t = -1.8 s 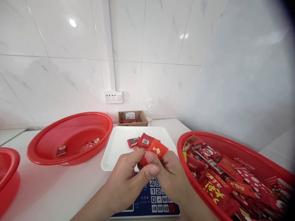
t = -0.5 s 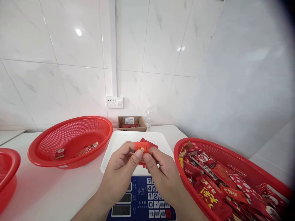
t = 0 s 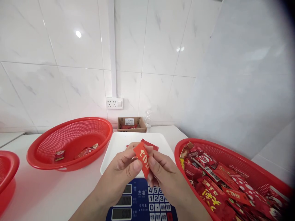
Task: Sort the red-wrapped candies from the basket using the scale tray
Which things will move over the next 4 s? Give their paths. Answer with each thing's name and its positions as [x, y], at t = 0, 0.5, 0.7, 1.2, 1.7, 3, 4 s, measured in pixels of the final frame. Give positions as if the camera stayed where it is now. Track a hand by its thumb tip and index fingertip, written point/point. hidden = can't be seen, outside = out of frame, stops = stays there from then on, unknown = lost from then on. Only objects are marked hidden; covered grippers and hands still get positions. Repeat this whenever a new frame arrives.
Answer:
orange-red candy packet with gold lettering: [143, 158] [142, 157] [140, 152] [142, 152] [139, 155] [134, 151] [135, 151]
left hand: [142, 157]/[155, 155] [144, 154]/[146, 157] [144, 152]/[147, 155] [146, 155]/[149, 159] [145, 158]/[147, 159] [140, 149]/[139, 156] [142, 151]/[140, 161]
right hand: [149, 155]/[143, 168] [154, 156]/[144, 172] [146, 156]/[144, 171] [145, 156]/[150, 172] [143, 158]/[145, 173] [142, 149]/[138, 165] [143, 158]/[142, 168]

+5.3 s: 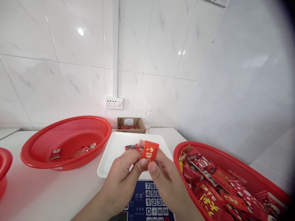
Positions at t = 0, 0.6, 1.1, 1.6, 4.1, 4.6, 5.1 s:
orange-red candy packet with gold lettering: [149, 153] [154, 159] [154, 163] [160, 160] [175, 159] [178, 158] [183, 159]
red plastic basket: [68, 143] [68, 143] [68, 143] [68, 143] [37, 140] [51, 144] [68, 147]
left hand: [148, 158]/[148, 171] [160, 175]/[159, 159] [167, 187]/[162, 177] [154, 171]/[167, 162] [43, 154]/[46, 147] unknown
right hand: [147, 159]/[138, 149] [150, 158]/[144, 179] [151, 164]/[140, 190] [156, 164]/[145, 168] [166, 165]/[145, 166] [169, 164]/[147, 166] [174, 162]/[150, 166]

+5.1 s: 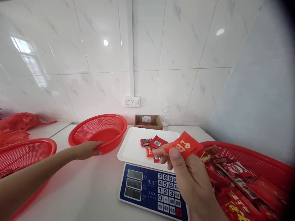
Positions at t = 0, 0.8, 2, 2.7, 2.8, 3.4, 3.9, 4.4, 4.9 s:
orange-red candy packet with gold lettering: [183, 147] [224, 151] [216, 150] [160, 151] [156, 151] [150, 154] [146, 143] [150, 147] [146, 144]
red candy packet with barcode: [159, 143] [159, 143] [164, 140] [106, 140] stops
left hand: [103, 151]/[104, 145] [154, 145]/[153, 141] [161, 145]/[163, 139] [149, 135]/[150, 143] [154, 144]/[156, 159] [149, 145]/[147, 157] [149, 146]/[150, 150] [151, 149]/[152, 151] [148, 146]/[147, 147]
right hand: [172, 147]/[154, 150] [212, 150]/[179, 154] [203, 146]/[173, 152] [153, 150]/[145, 174] [148, 155]/[142, 187] [152, 144]/[158, 160] [149, 147]/[148, 153] [154, 149]/[151, 151] [152, 145]/[150, 146]

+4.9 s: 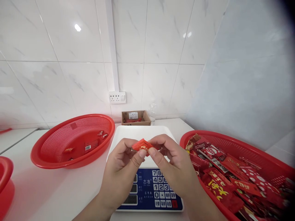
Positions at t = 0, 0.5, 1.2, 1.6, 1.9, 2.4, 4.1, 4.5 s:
orange-red candy packet with gold lettering: [142, 147] [138, 157] [133, 155] [134, 152] [135, 150] [140, 157] [137, 152] [137, 152]
left hand: [145, 149]/[144, 150] [151, 156]/[147, 169] [144, 151]/[144, 166] [143, 151]/[147, 159] [144, 147]/[143, 148] [145, 146]/[143, 156] [123, 149]/[114, 131] [125, 150]/[116, 130]
right hand: [149, 147]/[147, 148] [150, 150]/[151, 164] [146, 154]/[145, 162] [146, 157]/[145, 158] [148, 149]/[147, 156] [148, 145]/[149, 157] [224, 205]/[196, 181] [220, 174]/[205, 154]

